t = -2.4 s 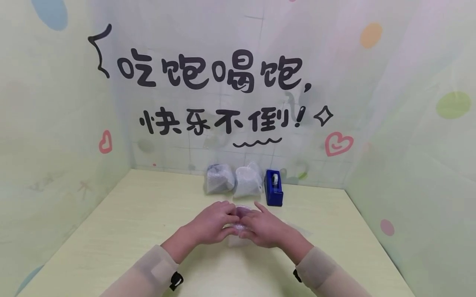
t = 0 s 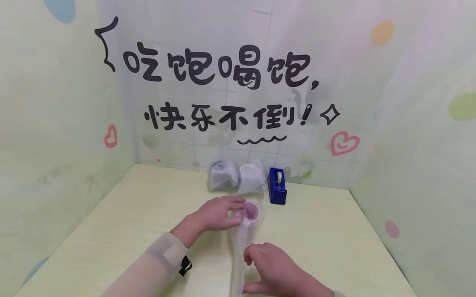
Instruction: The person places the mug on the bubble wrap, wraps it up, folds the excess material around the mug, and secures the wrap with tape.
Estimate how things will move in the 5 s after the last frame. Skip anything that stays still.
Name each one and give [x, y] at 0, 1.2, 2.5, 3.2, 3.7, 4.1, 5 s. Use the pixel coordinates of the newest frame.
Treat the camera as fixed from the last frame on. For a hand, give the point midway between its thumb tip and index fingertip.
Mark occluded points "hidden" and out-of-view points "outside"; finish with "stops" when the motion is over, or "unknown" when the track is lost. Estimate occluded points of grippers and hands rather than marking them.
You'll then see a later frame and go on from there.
right hand: [237, 273] [238, 222] [238, 216] [238, 222] stops

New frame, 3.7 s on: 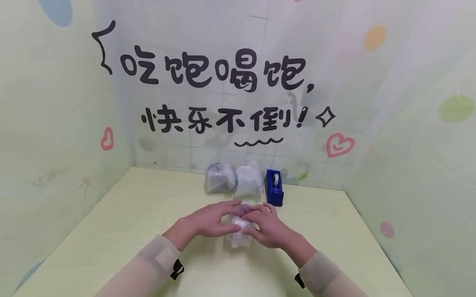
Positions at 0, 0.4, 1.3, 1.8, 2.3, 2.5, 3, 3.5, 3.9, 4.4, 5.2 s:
right hand: [236, 225] [236, 225] [237, 225] [268, 186] [273, 190] [270, 190] [269, 185] [272, 187] [269, 192] [269, 198] [273, 207]

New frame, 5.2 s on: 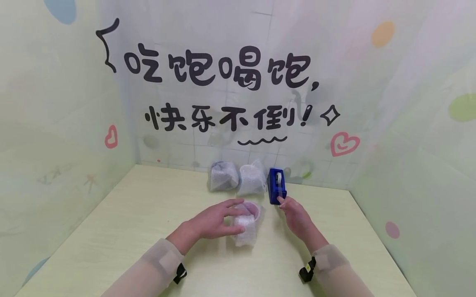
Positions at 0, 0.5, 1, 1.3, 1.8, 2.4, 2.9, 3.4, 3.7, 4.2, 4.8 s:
strip of clear tape: [280, 196] [279, 212] [279, 215] [279, 199] [280, 195] [280, 198] [279, 198] [280, 198] [279, 201] [281, 200] [266, 204]
right hand: [276, 207] [271, 222] [274, 229] [273, 206] [272, 199] [272, 202] [271, 202] [271, 203] [270, 204] [274, 201] [260, 200]

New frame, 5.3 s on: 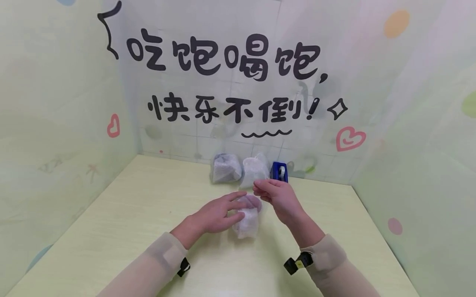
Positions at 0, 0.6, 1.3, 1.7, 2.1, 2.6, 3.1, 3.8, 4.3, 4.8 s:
strip of clear tape: [253, 194] [250, 197] [250, 199] [248, 202] [249, 204] [248, 205] [248, 209] hidden hidden hidden
left hand: [239, 210] [243, 209] [243, 213] [243, 213] [243, 213] [243, 213] [244, 213] [238, 200] [236, 192] unknown
right hand: [248, 184] [245, 182] [245, 183] [243, 190] [243, 188] [241, 197] [243, 199] [257, 197] [239, 233] unknown

